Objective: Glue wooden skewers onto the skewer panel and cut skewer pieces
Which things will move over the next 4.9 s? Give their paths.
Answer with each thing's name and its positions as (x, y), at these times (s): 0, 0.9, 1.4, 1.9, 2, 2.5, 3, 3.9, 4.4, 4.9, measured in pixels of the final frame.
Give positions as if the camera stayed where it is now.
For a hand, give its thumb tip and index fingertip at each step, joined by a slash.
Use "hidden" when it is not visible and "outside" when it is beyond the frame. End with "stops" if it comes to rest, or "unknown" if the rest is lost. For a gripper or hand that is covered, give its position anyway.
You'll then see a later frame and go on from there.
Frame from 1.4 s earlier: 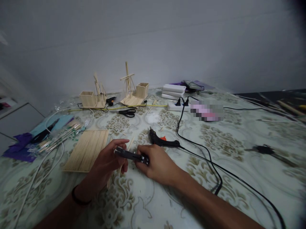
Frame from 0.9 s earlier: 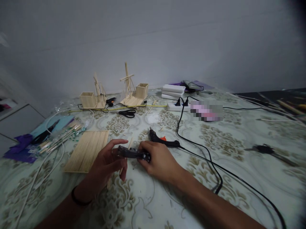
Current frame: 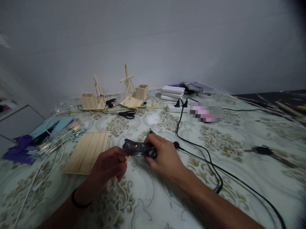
dark metal cutting shears: (139, 149) (132, 158) (131, 160) (130, 159) (130, 159) (130, 158) (130, 157) (134, 152) (133, 155) (132, 156)
wooden skewer: (123, 162) (122, 168) (121, 171) (120, 171) (120, 171) (121, 171) (120, 169) (122, 165) (121, 166) (122, 168)
left hand: (128, 163)/(128, 158) (125, 164)/(126, 151) (125, 164)/(126, 156) (125, 162)/(125, 156) (125, 162)/(126, 156) (126, 162)/(125, 154) (126, 160)/(123, 153) (126, 155)/(122, 144) (129, 161)/(120, 144) (127, 162)/(124, 151)
right hand: (146, 154)/(145, 148) (140, 165)/(142, 162) (138, 168)/(141, 167) (137, 167)/(140, 168) (137, 167)/(139, 167) (137, 165)/(139, 165) (137, 164)/(140, 164) (141, 158)/(141, 154) (143, 160)/(139, 153) (142, 162)/(141, 157)

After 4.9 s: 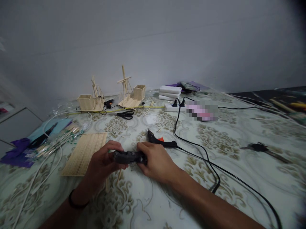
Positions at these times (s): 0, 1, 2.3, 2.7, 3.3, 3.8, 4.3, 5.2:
dark metal cutting shears: (130, 157) (130, 160) (129, 158) (129, 160) (129, 160) (129, 158) (130, 157) (132, 151)
left hand: (125, 163)/(122, 152) (121, 165)/(124, 159) (122, 164)/(124, 156) (122, 168)/(123, 157) (121, 166)/(122, 157) (123, 163)/(123, 154) (125, 164)/(126, 154) (124, 158)/(119, 141)
right hand: (140, 162)/(139, 158) (139, 165)/(136, 160) (138, 165)/(139, 162) (136, 167)/(139, 165) (136, 167)/(139, 166) (136, 165)/(138, 163) (136, 164)/(138, 163) (140, 159)/(138, 152)

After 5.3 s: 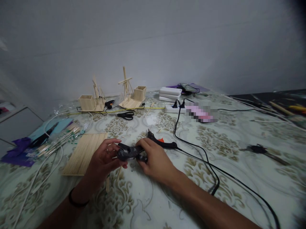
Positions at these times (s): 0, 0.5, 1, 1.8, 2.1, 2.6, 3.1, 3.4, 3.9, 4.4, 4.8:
dark metal cutting shears: (132, 153) (130, 158) (130, 158) (129, 161) (128, 161) (129, 159) (130, 157) (131, 156) (129, 158) (130, 157) (130, 160)
wooden skewer: (121, 167) (120, 170) (120, 171) (119, 173) (119, 173) (119, 171) (120, 170) (119, 169) (118, 170) (118, 170) (119, 173)
left hand: (125, 160)/(120, 142) (125, 164)/(118, 145) (123, 164)/(123, 154) (123, 167)/(123, 157) (123, 167)/(122, 157) (124, 162)/(123, 155) (125, 163)/(123, 148) (124, 162)/(119, 141) (125, 165)/(120, 151) (121, 161)/(123, 153) (122, 167)/(124, 157)
right hand: (141, 160)/(137, 152) (140, 163)/(136, 156) (137, 165)/(139, 161) (135, 167)/(138, 167) (134, 166)/(137, 166) (135, 165)/(138, 164) (137, 163)/(138, 160) (139, 162)/(136, 157) (138, 164)/(137, 160) stops

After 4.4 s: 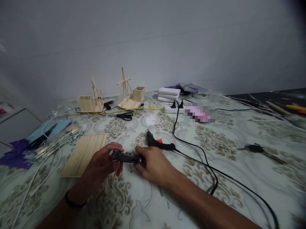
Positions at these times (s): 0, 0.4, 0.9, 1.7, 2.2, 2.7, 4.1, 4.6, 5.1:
left hand: (120, 161)/(121, 153) (121, 168)/(122, 158) (121, 168)/(123, 158) (121, 164)/(123, 157) (121, 162)/(121, 154) (121, 159)/(123, 142) (120, 162)/(122, 155) (119, 167)/(124, 155) (122, 168)/(124, 158)

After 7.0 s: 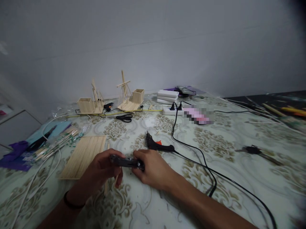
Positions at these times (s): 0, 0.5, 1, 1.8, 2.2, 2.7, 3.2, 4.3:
right hand: (134, 170)/(137, 168) (134, 171)/(137, 170) (135, 169)/(138, 169) (136, 168)/(136, 164) (135, 168)/(136, 166) (135, 168)/(136, 166) (135, 169)/(137, 166) (135, 167)/(136, 162)

